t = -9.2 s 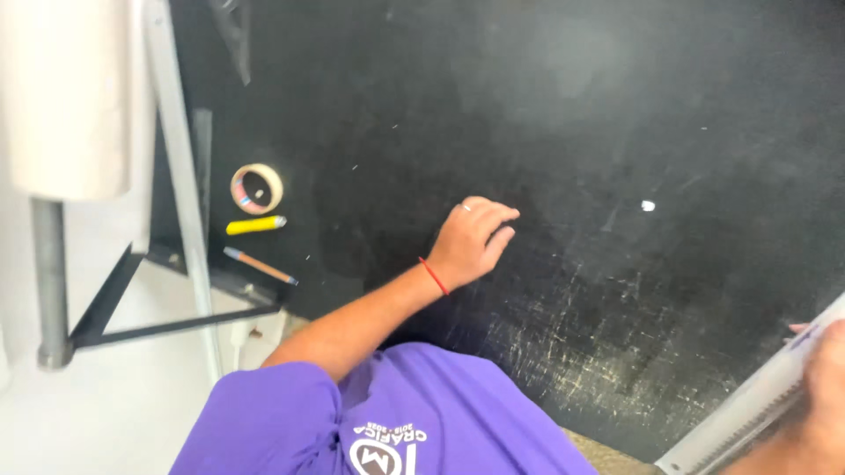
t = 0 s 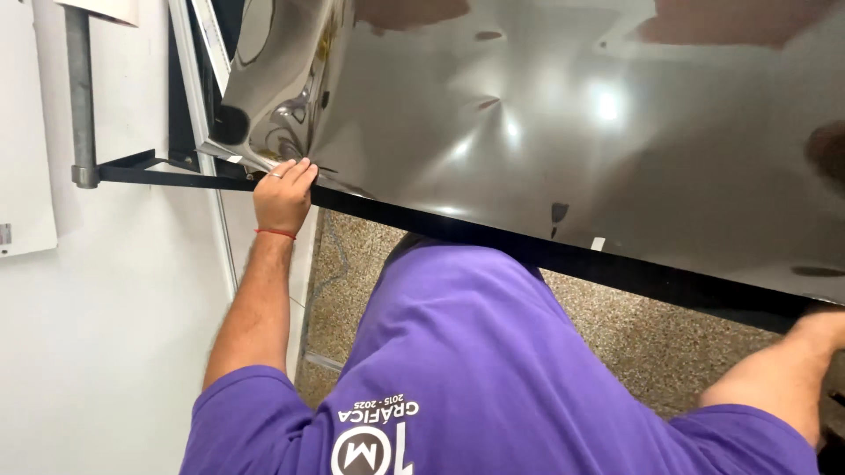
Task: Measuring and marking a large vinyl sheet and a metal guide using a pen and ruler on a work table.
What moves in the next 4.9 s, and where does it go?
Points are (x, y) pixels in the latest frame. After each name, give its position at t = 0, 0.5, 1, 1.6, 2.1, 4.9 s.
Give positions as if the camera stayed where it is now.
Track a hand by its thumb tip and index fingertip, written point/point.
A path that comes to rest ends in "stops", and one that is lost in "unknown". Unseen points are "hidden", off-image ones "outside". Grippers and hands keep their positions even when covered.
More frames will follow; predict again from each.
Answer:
large glossy dark vinyl sheet: (554, 119) (540, 133) (507, 131) (512, 126) (526, 121) hidden
orange and black utility knife: hidden (780, 383) (795, 311) (789, 318) (797, 333) hidden
left hand: (299, 171)/(316, 168) (351, 183)/(348, 173) (398, 186)/(348, 160) (389, 191)/(343, 164) (383, 203)/(340, 173) unknown

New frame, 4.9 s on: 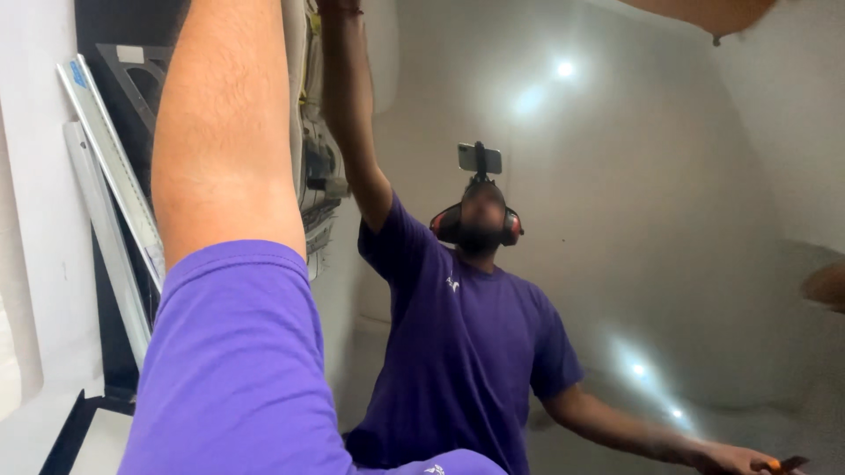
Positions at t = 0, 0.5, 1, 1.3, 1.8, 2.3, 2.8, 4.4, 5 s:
large glossy dark vinyl sheet: hidden hidden (604, 305) (549, 343) (531, 333) (535, 318) (547, 332) (586, 246) (581, 249)
orange and black utility knife: hidden hidden outside (763, 451) (756, 416) (779, 388) (767, 401) (632, 406) (625, 400)

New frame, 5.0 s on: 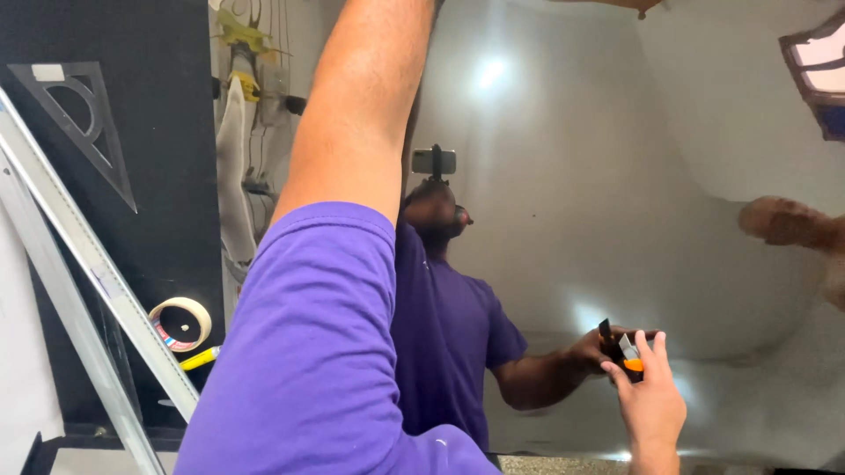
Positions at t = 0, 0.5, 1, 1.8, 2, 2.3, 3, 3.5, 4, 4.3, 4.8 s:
large glossy dark vinyl sheet: (568, 224) (567, 243) (539, 317) (531, 337) (534, 334) (532, 359) (592, 137) stops
long aluminium guide rail: (77, 323) (77, 323) (77, 323) (77, 323) (77, 323) (77, 323) (77, 323) (77, 323) (216, 396) (214, 348) (211, 371)
short white metal ruler: (92, 257) (92, 257) (92, 257) (92, 257) (92, 257) (92, 257) (92, 257) (187, 317) (193, 315) (205, 374) (205, 374)
orange and black utility knife: (632, 364) (651, 383) (666, 365) (653, 378) (645, 380) (469, 370) (203, 312) stops
right hand: (605, 364)/(639, 333) (620, 368)/(654, 335) (633, 346)/(667, 313) (625, 364)/(658, 335) (619, 365)/(652, 342) (481, 347)/(488, 317) (251, 350)/(258, 333) (238, 386)/(246, 381) (234, 366)/(248, 346) (255, 394)/(262, 361) (420, 444)/(417, 426)

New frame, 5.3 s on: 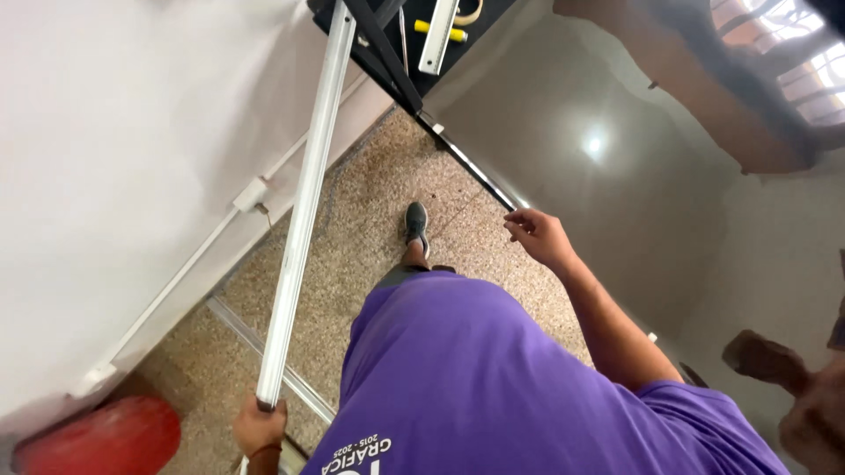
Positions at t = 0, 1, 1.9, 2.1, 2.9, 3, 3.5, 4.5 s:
long aluminium guide rail: (306, 198) (513, 185) (540, 46) (531, 39) (398, 86) (379, 106) (333, 78) (115, 97)
ballpoint pen: (403, 41) (403, 41) (403, 41) (403, 41) (403, 41) (403, 41) (403, 41) outside
left hand: (284, 398)/(268, 407) (390, 311)/(371, 292) (368, 229)/(351, 221) (364, 232)/(347, 226) (250, 246)/(253, 212) (309, 228)/(314, 195) (300, 267)/(306, 247) (209, 344)/(205, 319)
right hand: (507, 227)/(506, 222) (476, 199)/(486, 187) (548, 90)/(558, 82) (557, 64)/(569, 56) (559, 23)/(553, 13) (529, 46)/(521, 39) (459, 110)/(449, 91) outside

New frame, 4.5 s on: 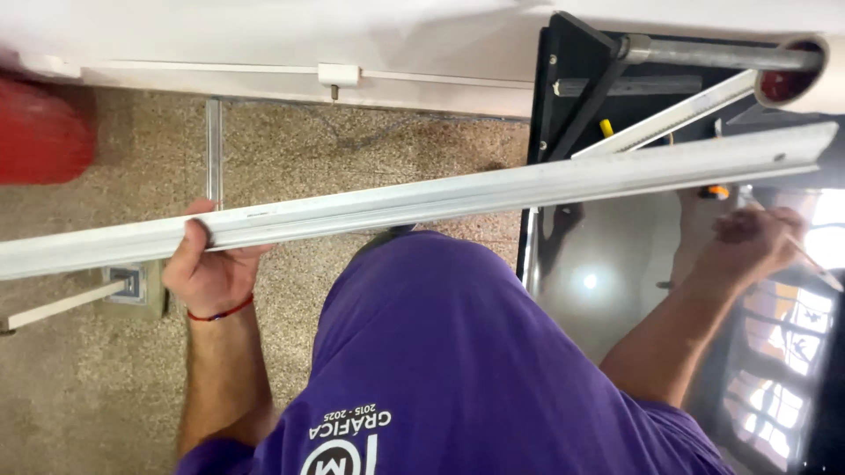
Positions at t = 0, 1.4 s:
long aluminium guide rail: (396, 205) (370, 286)
ballpoint pen: (796, 244) (583, 329)
left hand: (193, 228)/(209, 204) (194, 293)/(209, 262)
right hand: (767, 211)/(762, 211) (510, 295)/(529, 301)

